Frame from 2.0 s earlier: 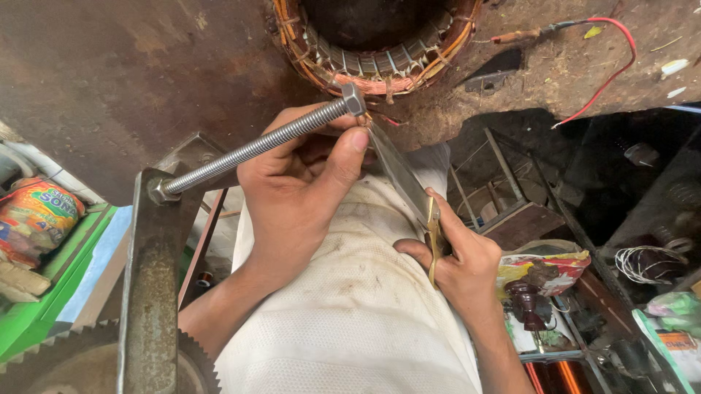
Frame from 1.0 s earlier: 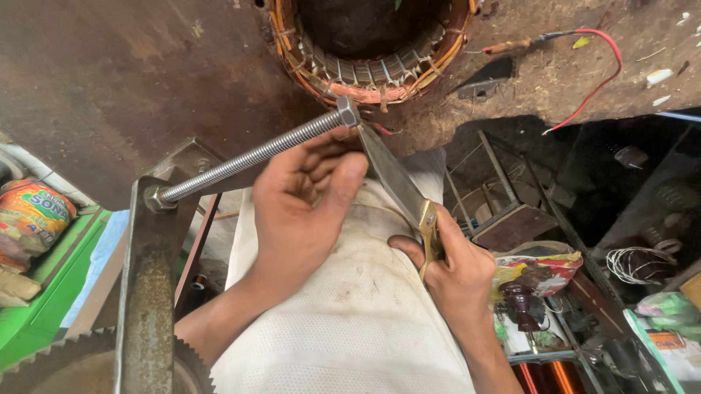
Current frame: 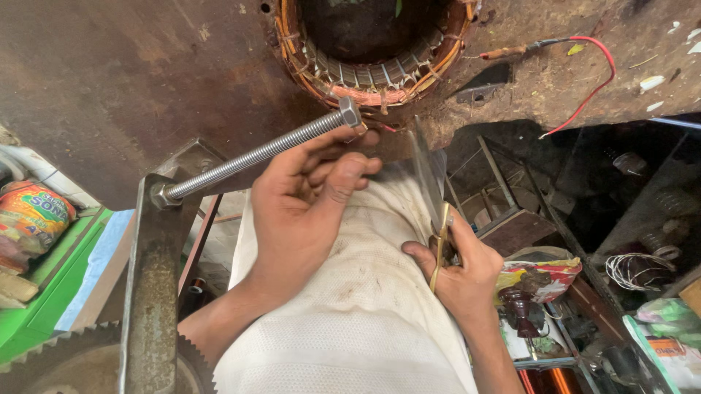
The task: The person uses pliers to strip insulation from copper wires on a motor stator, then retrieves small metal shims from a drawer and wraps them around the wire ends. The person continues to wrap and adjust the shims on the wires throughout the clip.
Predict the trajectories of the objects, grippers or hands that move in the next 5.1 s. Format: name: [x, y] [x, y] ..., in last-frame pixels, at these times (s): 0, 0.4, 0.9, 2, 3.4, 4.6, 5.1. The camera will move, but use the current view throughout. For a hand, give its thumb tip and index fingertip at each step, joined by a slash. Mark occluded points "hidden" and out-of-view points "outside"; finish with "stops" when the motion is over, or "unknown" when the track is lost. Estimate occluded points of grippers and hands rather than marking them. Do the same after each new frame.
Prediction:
brass-handled scissors: [439, 214] [432, 216] [429, 212] [425, 209] [443, 219] [632, 67] outside
left hand: [357, 167]/[353, 128] [351, 144]/[344, 120] [348, 142]/[347, 121] [353, 142]/[353, 125] [380, 183]/[372, 136] [343, 188]/[336, 162] [357, 168]/[348, 152]
right hand: [402, 246]/[440, 202] [399, 247]/[442, 200] [401, 237]/[447, 193] [396, 230]/[437, 191] [408, 235]/[445, 203] [559, 119]/[648, 86] [644, 40]/outside

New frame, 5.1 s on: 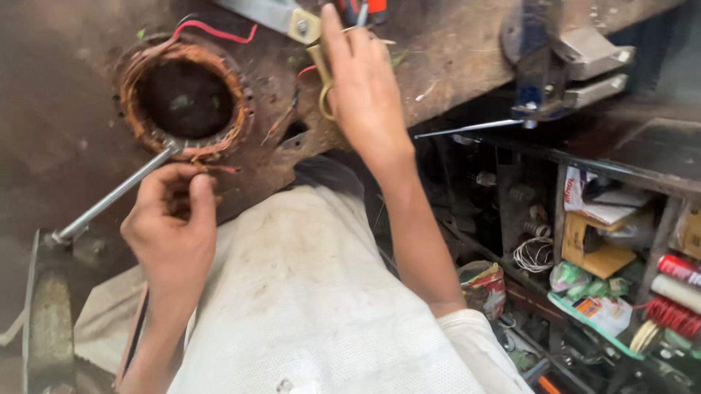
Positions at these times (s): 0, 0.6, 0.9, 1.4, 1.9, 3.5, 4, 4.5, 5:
brass-handled scissors: [300, 26] [273, 52] hidden hidden hidden hidden hidden hidden hidden
metal tool drawer: hidden hidden [564, 60] [491, 62] [501, 63] [483, 68] [489, 63] stops
bunch of assorted hand tools: hidden hidden [556, 50] [471, 62] [479, 69] hidden [462, 78] [462, 73] [461, 69]
left hand: [204, 178]/[197, 173] [306, 190]/[302, 180] [453, 175]/[450, 162] [470, 93]/[427, 93] [456, 98]/[425, 102] [436, 87]/[409, 101] [438, 79]/[409, 94] stops
right hand: [340, 72]/outside [634, 89]/[637, 77] [595, 67]/[593, 62] [476, 75]/[475, 45] [508, 44]/[514, 26] unknown

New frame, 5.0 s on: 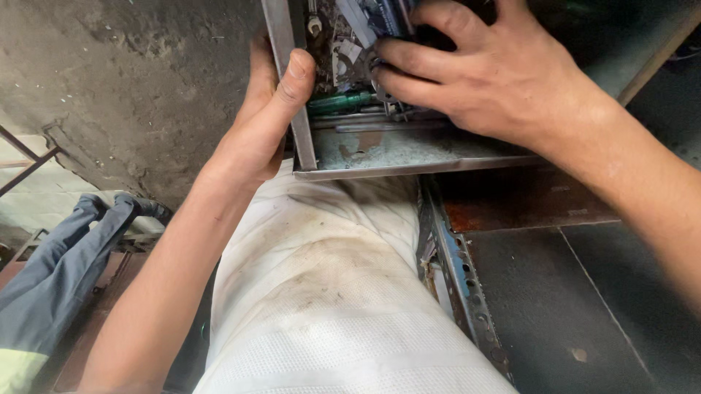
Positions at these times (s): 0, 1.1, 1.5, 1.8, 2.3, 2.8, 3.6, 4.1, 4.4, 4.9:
metal tool drawer: [444, 93] [447, 83] [453, 89] [436, 62] outside outside outside outside outside outside
double-edge razor blade: [348, 57] [374, 69] [402, 77] [371, 37] [284, 86] [164, 137] [220, 28] [240, 4] [215, 11] outside
small paper blade wrapper: [348, 55] [374, 68] [400, 77] [372, 37] [283, 83] [162, 134] [220, 27] [238, 58] hidden hidden
bunch of assorted hand tools: [394, 44] outside outside outside outside outside outside outside outside hidden
left hand: [292, 71]/[278, 19] [309, 64]/[271, 24] [319, 77]/[287, 29] [297, 68]/[269, 14] [229, 122]/[146, 84] [192, 118]/[190, 100] [219, 107]/[199, 54] [239, 78]/[233, 56] [240, 64]/[131, 14] outside
right hand: [433, 88]/[397, 75] [388, 67]/[395, 46] [429, 87]/[432, 33] [391, 44]/outside [293, 102]/[289, 38] [105, 179]/[67, 138] [241, 34]/outside [256, 33]/outside [221, 32]/outside unknown

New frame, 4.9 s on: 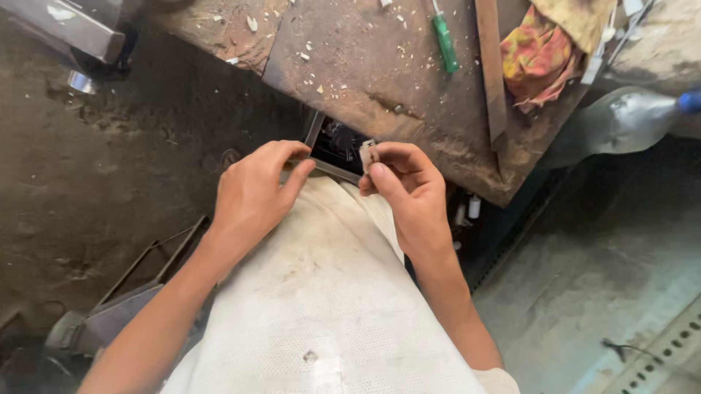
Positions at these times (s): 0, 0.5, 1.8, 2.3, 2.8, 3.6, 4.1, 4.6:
double-edge razor blade: [368, 155] [371, 166] outside outside outside outside outside outside
left hand: [312, 171]/[300, 158] [369, 168]/[361, 159] outside outside outside outside outside outside
right hand: [375, 167]/[374, 150] [377, 175]/[374, 158] outside outside outside outside outside outside

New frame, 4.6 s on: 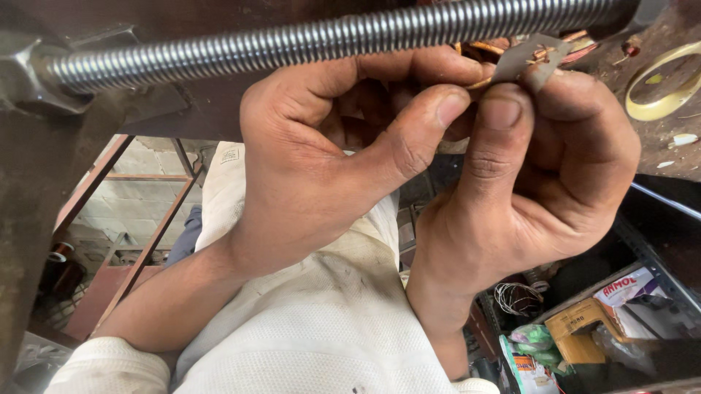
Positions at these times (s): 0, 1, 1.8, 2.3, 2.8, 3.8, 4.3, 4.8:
double-edge razor blade: [528, 62] [503, 70] [489, 70] [485, 88] [505, 85] [500, 78] [493, 80] [501, 74]
sleeved copper stator lead wire: [480, 84] [469, 76] [460, 70] [466, 69] [476, 76] [480, 65] [488, 59] [485, 56]
left hand: [440, 112]/[445, 90] [442, 104]/[438, 81] [430, 98]/[431, 75] [422, 100]/[428, 72] [429, 110]/[432, 82] [434, 98]/[434, 72] [442, 97]/[442, 71] [444, 95]/[443, 67]
right hand: [504, 96]/[526, 101] [485, 93]/[526, 103] [481, 103]/[513, 92] [478, 91]/[505, 86] [494, 107]/[518, 105] [491, 99]/[516, 95] [490, 91]/[517, 91] [500, 88]/[525, 85]

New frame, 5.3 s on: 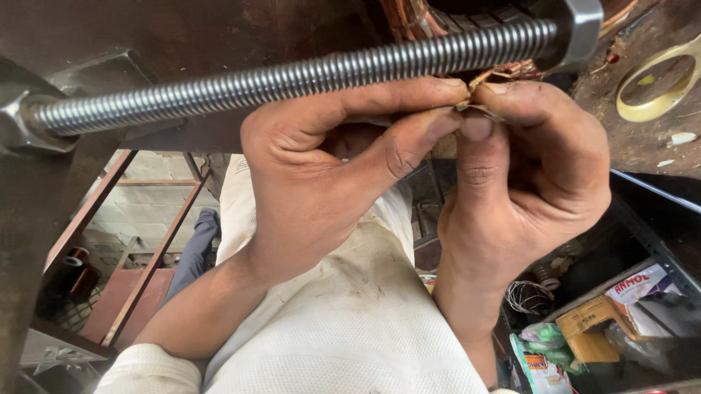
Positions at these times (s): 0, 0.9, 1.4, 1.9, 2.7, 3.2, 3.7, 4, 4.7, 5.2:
double-edge razor blade: [480, 109] [499, 97] [498, 103] [498, 101] [469, 108] [467, 109] [499, 94] [489, 107] [490, 98] [482, 114]
right hand: [475, 114]/[503, 113] [499, 119]/[523, 115] [484, 113]/[510, 112] [490, 106]/[521, 105] [475, 105]/[506, 82] [477, 107]/[506, 84] [491, 117]/[523, 114] [485, 109]/[520, 111] [486, 120]/[516, 120] [485, 110]/[517, 88]

